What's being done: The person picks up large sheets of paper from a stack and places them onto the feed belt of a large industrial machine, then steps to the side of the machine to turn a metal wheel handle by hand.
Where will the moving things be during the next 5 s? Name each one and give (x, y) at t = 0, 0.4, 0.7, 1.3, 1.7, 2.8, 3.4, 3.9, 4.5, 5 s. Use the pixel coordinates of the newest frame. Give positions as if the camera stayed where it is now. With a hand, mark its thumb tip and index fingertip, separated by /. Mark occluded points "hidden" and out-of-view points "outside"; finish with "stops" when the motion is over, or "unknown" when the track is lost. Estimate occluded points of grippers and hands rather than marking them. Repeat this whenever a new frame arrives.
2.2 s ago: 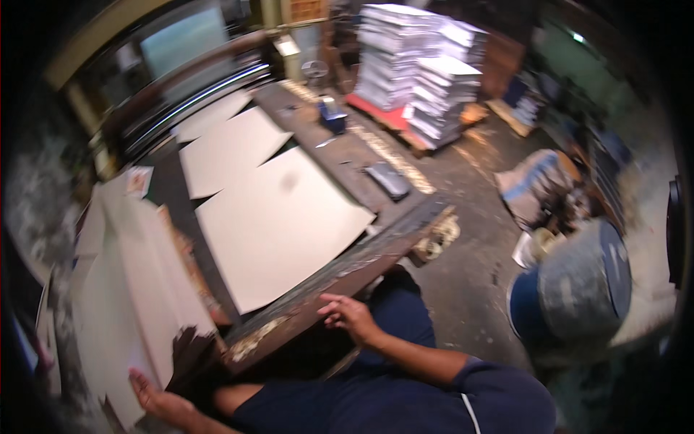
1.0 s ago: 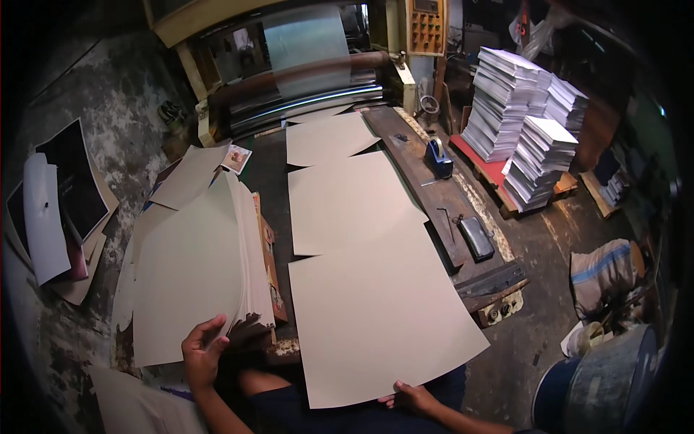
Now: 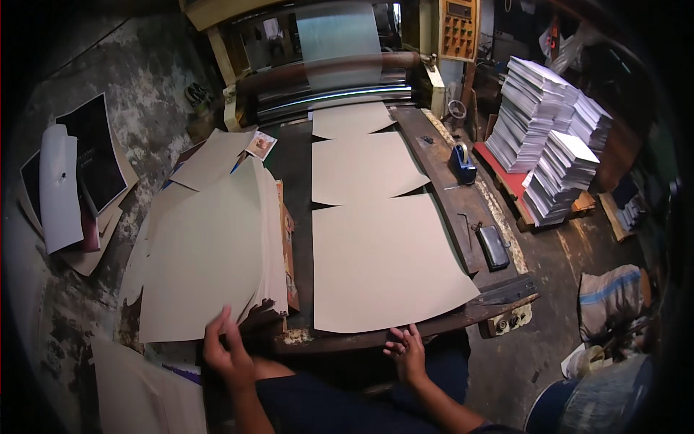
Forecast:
large beige paper sheet: (385, 260) (287, 311) (287, 311) (359, 206) (357, 187) (300, 112) stops
large beige paper sheet: (203, 255) (203, 255) (203, 255) (203, 255) (200, 256) (288, 240) (373, 265) (364, 197) (330, 134) (330, 134)
large beige paper sheet: hidden hidden hidden hidden hidden (192, 258) (192, 258) (192, 258) (340, 262) (379, 268)
left hand: (230, 329)/(230, 319) (434, 343)/(447, 346) (411, 354)/(430, 358) (252, 349)/(233, 317) (233, 320)/(234, 318) (274, 358)/(277, 347) (240, 317)/(240, 304) (231, 315)/(236, 308) (297, 365)/(276, 324) (240, 317)/(236, 313)
right hand: (407, 330)/(407, 322) outside outside (340, 217)/(346, 197) (372, 210)/(379, 204) (381, 296)/(361, 294) (371, 314)/(366, 321) (371, 230)/(360, 238) (379, 325)/(373, 332) (385, 320)/(374, 329)

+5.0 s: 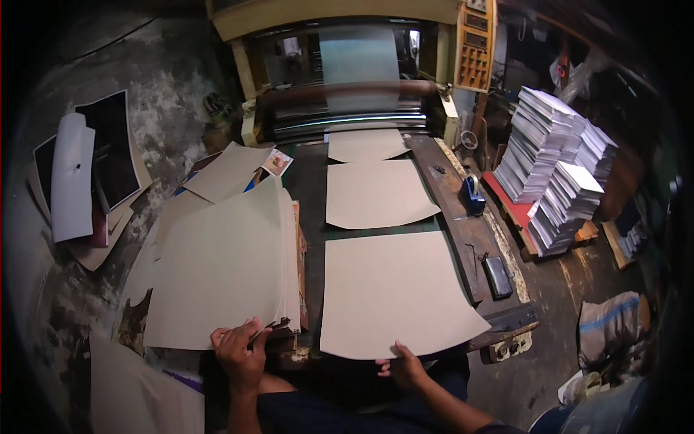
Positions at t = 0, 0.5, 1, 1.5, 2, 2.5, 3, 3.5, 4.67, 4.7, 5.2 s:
large beige paper sheet: (396, 293) (371, 141) stops
large beige paper sheet: (217, 266) (271, 251) (395, 322) (404, 340) (396, 305) (365, 230) (365, 230) (365, 230) (365, 230) (365, 230) (385, 186)
large beige paper sheet: hidden hidden (221, 268) (221, 268) (221, 268) (290, 276) (394, 318) (406, 335) (398, 302) (398, 301) (399, 277)
large beige paper sheet: hidden hidden hidden hidden hidden hidden (229, 276) (262, 284) (251, 275) stops
left hand: (263, 329)/(259, 325) (291, 363)/(290, 359) (273, 326)/(265, 308) (268, 327)/(257, 317) (263, 316)/(260, 310) (324, 372)/(320, 369) (171, 221)/(168, 226) (176, 228)/(173, 233) (292, 186)/(288, 173) (304, 180)/(298, 169) (338, 195)/(324, 205)
right hand: (398, 342)/(385, 351) (417, 324)/(397, 320) (408, 374)/(402, 382) (405, 402)/(392, 406) (425, 361)/(408, 362) (451, 333)/(421, 321) (428, 370)/(421, 374) (426, 386)/(418, 398) (413, 356)/(398, 363) (414, 353)/(398, 360) (397, 340)/(382, 352)

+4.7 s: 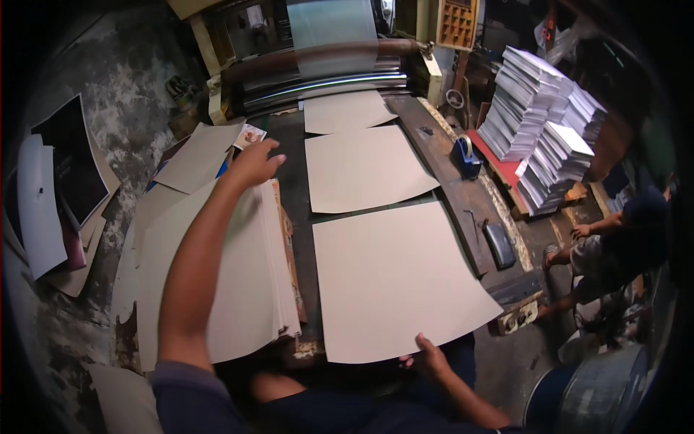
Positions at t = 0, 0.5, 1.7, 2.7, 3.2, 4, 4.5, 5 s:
large beige paper sheet: (363, 168) (366, 155) (366, 108) (366, 108) (366, 108) (366, 108) hidden hidden
large beige paper sheet: (396, 280) (398, 244) (384, 184) (376, 116) stops
large beige paper sheet: (236, 277) (236, 277) (236, 277) (386, 279) (394, 243) (374, 123) stops
large beige paper sheet: hidden hidden hidden (200, 290) (198, 294) (367, 304) (392, 331) (403, 307)
left hand: (278, 159)/(270, 147) (316, 168)/(303, 180) (263, 337)/(249, 308) (281, 354)/(254, 319) (248, 325)/(247, 324) (325, 385)/(321, 368) unknown
right hand: (420, 335)/(404, 343) (401, 323)/(386, 337) (385, 229)/(375, 232) (393, 332)/(386, 337) (391, 279)/(381, 286) (411, 297)/(381, 287) (405, 361)/(395, 367) (407, 331)/(394, 339)

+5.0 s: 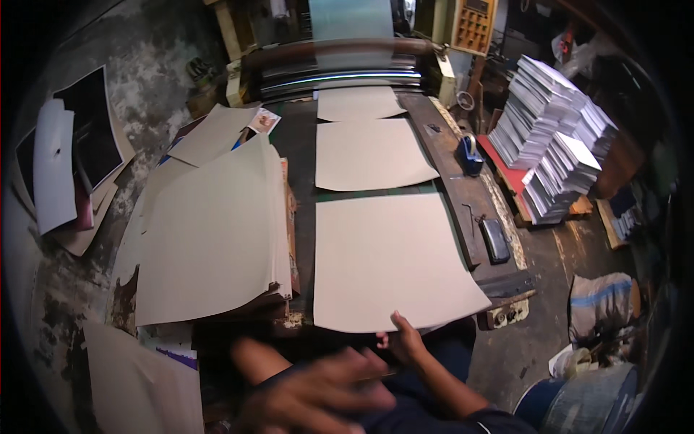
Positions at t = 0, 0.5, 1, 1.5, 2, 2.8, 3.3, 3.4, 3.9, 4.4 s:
large beige paper sheet: (390, 260) (396, 216) (367, 121) stops
large beige paper sheet: (206, 239) (206, 239) (220, 217) (385, 256) (405, 287) (391, 229) (382, 169) stops
large beige paper sheet: hidden hidden hidden (216, 227) (216, 227) (198, 226) (359, 242) (378, 247) (399, 285) (398, 275)
left hand: outside/(364, 402) (262, 298)/(253, 277) (225, 286)/(233, 290) (292, 313)/(270, 275) (265, 292)/(257, 275) (208, 277)/(227, 272) (326, 354)/(324, 332) (302, 322)/(291, 296) (253, 294)/(240, 281) (247, 292)/(248, 294)
right hand: (400, 311)/(386, 319) (395, 264)/(384, 270) (397, 269)/(386, 266) (400, 309)/(393, 314) (399, 350)/(387, 355) (398, 288)/(392, 290) (421, 294)/(406, 291) (415, 302)/(407, 304) (405, 347)/(393, 356) (409, 344)/(393, 352)

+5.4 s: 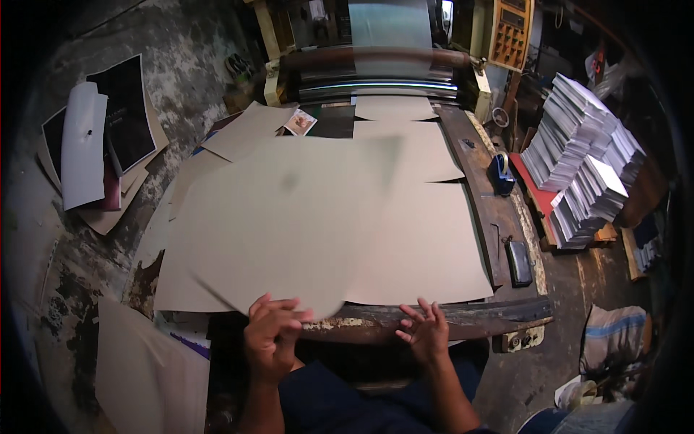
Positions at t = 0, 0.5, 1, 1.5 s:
large beige paper sheet: (284, 217) (414, 289) (418, 322) (413, 291)
left hand: (298, 321)/(301, 322) (285, 298)/(279, 277) (278, 300)/(273, 289) (278, 297)/(275, 291)
right hand: (438, 303)/(418, 300) (423, 340)/(413, 345) (413, 381)/(397, 386) (429, 346)/(410, 348)

